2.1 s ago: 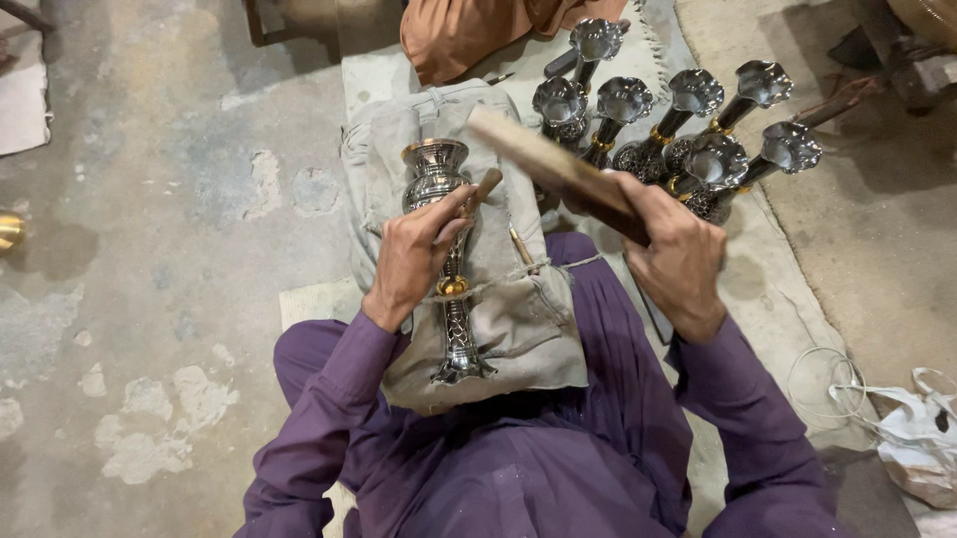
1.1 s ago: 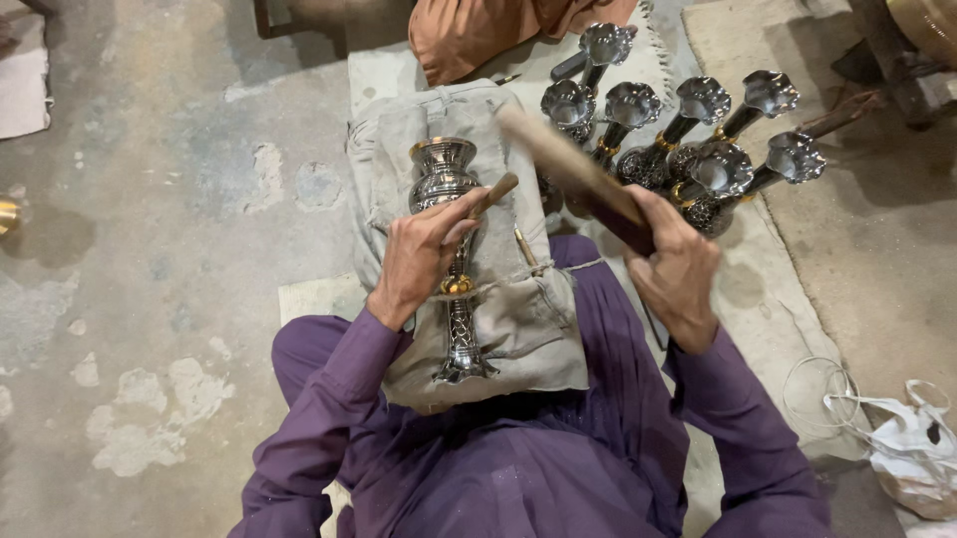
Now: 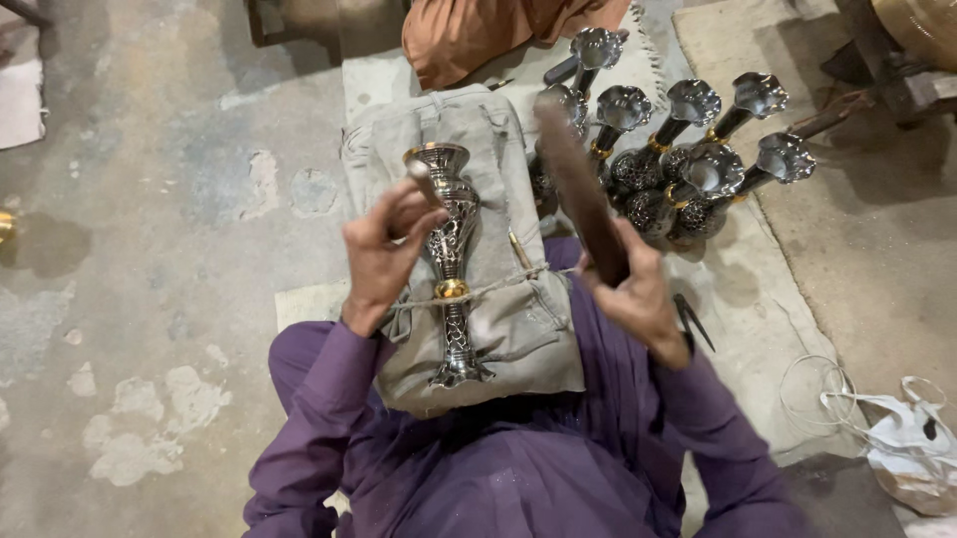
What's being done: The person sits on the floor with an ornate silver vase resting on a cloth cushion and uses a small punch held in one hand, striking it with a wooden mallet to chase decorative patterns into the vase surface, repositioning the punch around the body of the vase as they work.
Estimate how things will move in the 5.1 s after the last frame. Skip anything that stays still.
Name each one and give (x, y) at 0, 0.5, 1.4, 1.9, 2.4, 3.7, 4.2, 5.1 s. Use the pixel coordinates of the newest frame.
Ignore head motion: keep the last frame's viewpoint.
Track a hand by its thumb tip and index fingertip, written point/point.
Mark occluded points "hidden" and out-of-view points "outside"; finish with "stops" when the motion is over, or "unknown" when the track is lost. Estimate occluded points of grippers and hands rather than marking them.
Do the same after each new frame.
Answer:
flat wooden mallet stick: (580, 194) (548, 183) (588, 184) (602, 187) (602, 190) (581, 196) (549, 190) (582, 179)
small metal punch: (426, 185) (472, 208) (470, 204) (473, 201) (476, 199) (477, 196) (475, 198) (486, 197)
left hand: (440, 208)/(427, 174) (464, 226)/(468, 188) (462, 224)/(464, 186) (465, 223)/(469, 186) (464, 223)/(472, 184) (465, 223)/(473, 183) (462, 226)/(470, 187) (470, 225)/(477, 186)
right hand: (589, 272)/(586, 241) (556, 265)/(572, 218) (611, 214)/(619, 168) (612, 226)/(630, 180) (609, 228)/(623, 184) (613, 212)/(603, 180) (598, 207)/(581, 177) (601, 216)/(598, 175)

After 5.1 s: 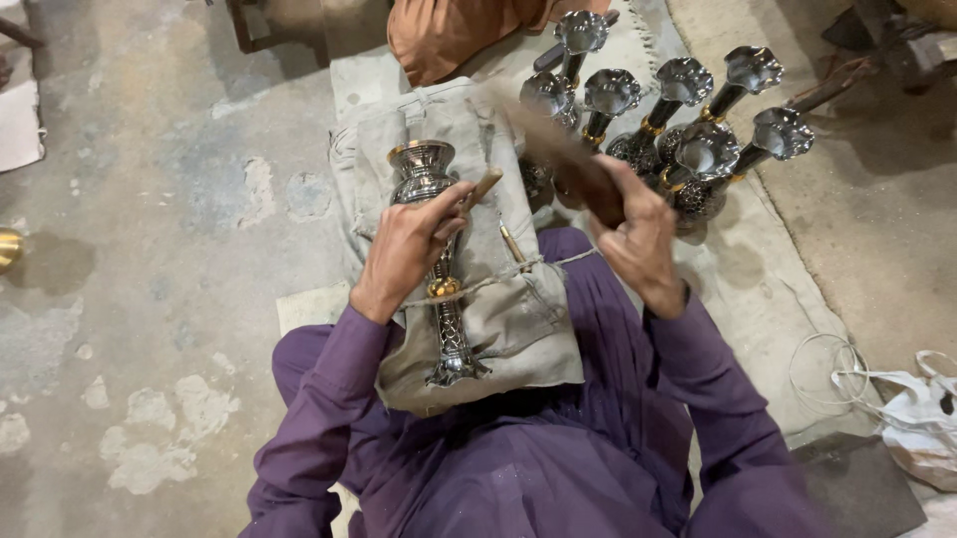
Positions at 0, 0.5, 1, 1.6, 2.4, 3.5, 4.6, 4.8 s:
flat wooden mallet stick: (576, 167) (571, 186) (607, 191) (531, 198) (537, 192) (527, 193) (490, 168) (499, 180)
small metal punch: (478, 191) (479, 191) (447, 202) (444, 210) (445, 206) (449, 206) (452, 199) (446, 205)
left hand: (464, 221)/(468, 181) (474, 215)/(495, 177) (446, 217)/(437, 186) stops
right hand: (597, 204)/(591, 162) (598, 249)/(595, 202) (542, 272)/(551, 262) (580, 207)/(589, 164) (581, 211)/(590, 162) (576, 210)/(561, 171) (554, 194)/(550, 157) (572, 203)/(551, 160)

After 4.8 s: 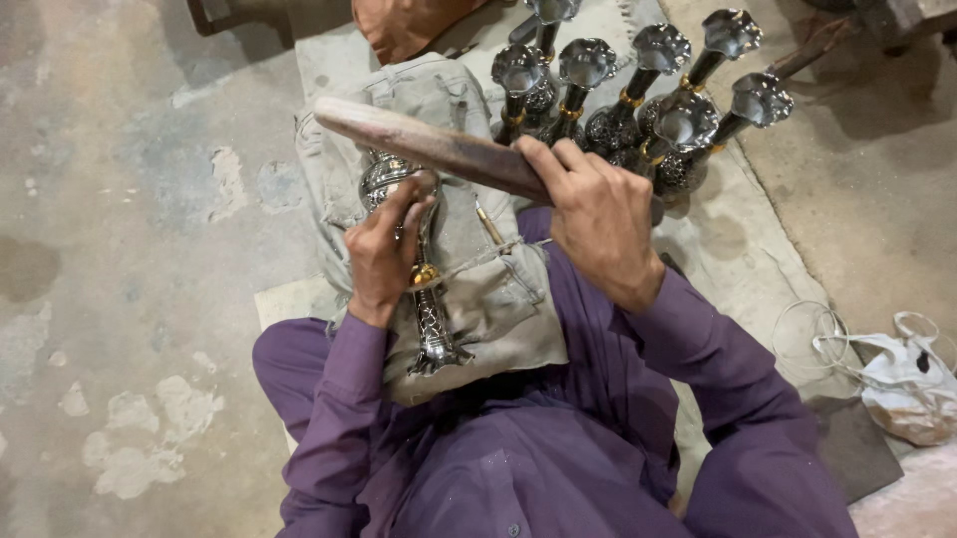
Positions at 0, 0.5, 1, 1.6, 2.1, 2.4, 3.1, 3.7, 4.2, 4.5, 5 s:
flat wooden mallet stick: (476, 160) (470, 183) (546, 161) (612, 175) (587, 155) (476, 312) (444, 405) (551, 172) (548, 134) (542, 114) (551, 150)
small metal punch: (423, 188) (421, 210) (449, 176) (391, 170) (370, 149) (332, 139) (432, 130) (429, 155) (425, 164) (430, 162) (433, 167)
left hand: (421, 201)/(412, 172) (428, 207)/(423, 193) (441, 200)/(441, 158) (409, 184)/(385, 150) (398, 175)/(363, 136) (363, 173)/(325, 122) (421, 176)/(422, 112) (428, 187)/(424, 141) (427, 187)/(418, 143) (428, 190)/(423, 144) (430, 190)/(429, 148)
right hand: (552, 181)/(528, 137) (545, 185)/(523, 155) (562, 202)/(556, 156) (538, 260)/(549, 235) (558, 251)/(580, 216) (496, 364)/(494, 316) (506, 372)/(476, 358) (595, 209)/(569, 146) (596, 138)/(567, 79) (588, 145)/(562, 83) (591, 157)/(566, 100)

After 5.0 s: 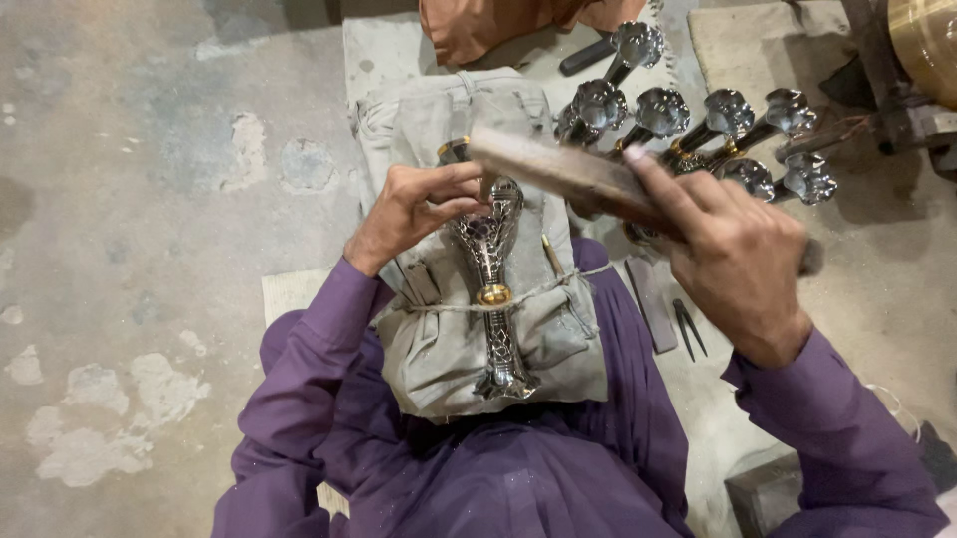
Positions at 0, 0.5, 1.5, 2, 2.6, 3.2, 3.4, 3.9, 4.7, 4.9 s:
flat wooden mallet stick: (621, 191) (630, 198) (629, 217) (596, 231) (685, 242) (583, 239) (597, 224) (655, 239) (636, 261) (634, 265)
small metal punch: (487, 182) (493, 183) (498, 183) (507, 184) (518, 207) (515, 201) (519, 200) (517, 204) (521, 210) (524, 211)
left hand: (478, 204)/(488, 163) (479, 209)/(492, 166) (476, 206)/(496, 168) (487, 213)/(511, 167) (489, 223)/(522, 194) (492, 224)/(519, 182) (491, 223)/(515, 186) (493, 225)/(520, 185) (497, 227)/(525, 195) (496, 227)/(526, 199)
right hand: (654, 205)/(652, 148) (646, 215)/(666, 162) (647, 243)/(651, 191) (629, 257)/(615, 200) (641, 258)/(662, 224) (605, 290)/(602, 226) (620, 276)/(627, 218) (655, 274)/(680, 223) (654, 285)/(678, 250) (654, 293)/(679, 258)

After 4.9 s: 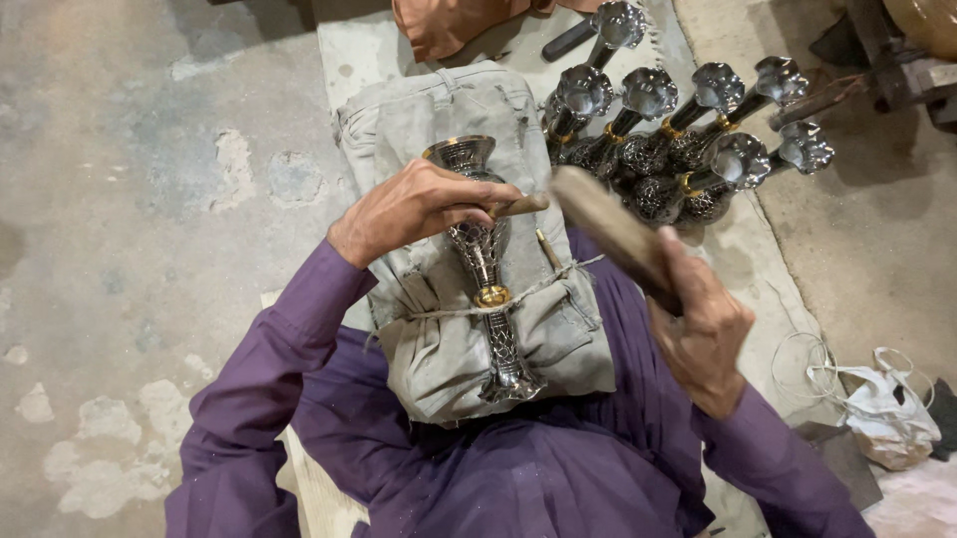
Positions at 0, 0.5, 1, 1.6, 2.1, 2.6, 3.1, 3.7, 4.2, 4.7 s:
flat wooden mallet stick: (634, 250) (654, 260) (680, 272) (644, 265) (610, 236) (604, 192) (585, 150) (532, 205) (516, 209) (563, 153)
small metal punch: (517, 206) (521, 212) (524, 213) (528, 213) (505, 183) (432, 198) (438, 212) hidden hidden (400, 219)
left hand: (490, 225)/(518, 194) (492, 229)/(524, 198) (494, 226)/(529, 197) (493, 227)/(533, 197) (492, 204)/(508, 169) (466, 210)/(434, 187) (470, 213)/(436, 208) (464, 226)/(433, 198) (466, 219)/(446, 196) (436, 202)/(404, 200)
right hand: (657, 276)/(679, 239) (653, 285)/(689, 243) (661, 292)/(693, 251) (652, 300)/(682, 252) (644, 283)/(633, 223) (631, 230)/(606, 167) (614, 170)/(585, 123) (547, 188)/(465, 176) (546, 186)/(466, 163) (625, 162)/(604, 98)

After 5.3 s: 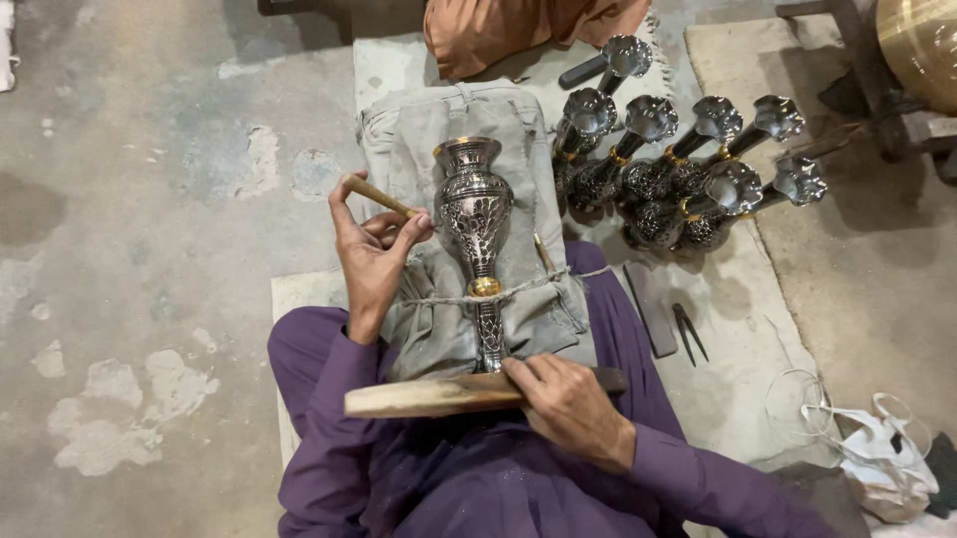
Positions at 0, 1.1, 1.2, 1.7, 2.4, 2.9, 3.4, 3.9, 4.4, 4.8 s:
flat wooden mallet stick: (486, 392) (646, 228) (618, 183) (590, 177) (636, 172) (636, 163) (614, 168) (578, 159) (570, 154) (567, 156)
small metal punch: (383, 199) (455, 195) (453, 194) (444, 197) hidden hidden hidden (454, 193) stops
left hand: (415, 219)/(365, 176) (468, 209)/(449, 173) (466, 208)/(451, 175) (457, 208)/(442, 182) (461, 208)/(434, 193) (463, 205)/(437, 188) (460, 203)/(439, 183) (468, 202)/(442, 177) stops
right hand: (531, 400)/(511, 357) (558, 287)/(564, 279) (588, 265)/(602, 231) (627, 191)/(601, 145) (647, 162)/(611, 140) (660, 161)/(603, 128) (643, 166)/(606, 125) (629, 169)/(605, 119) (642, 153)/(597, 119) (626, 154)/(600, 113)

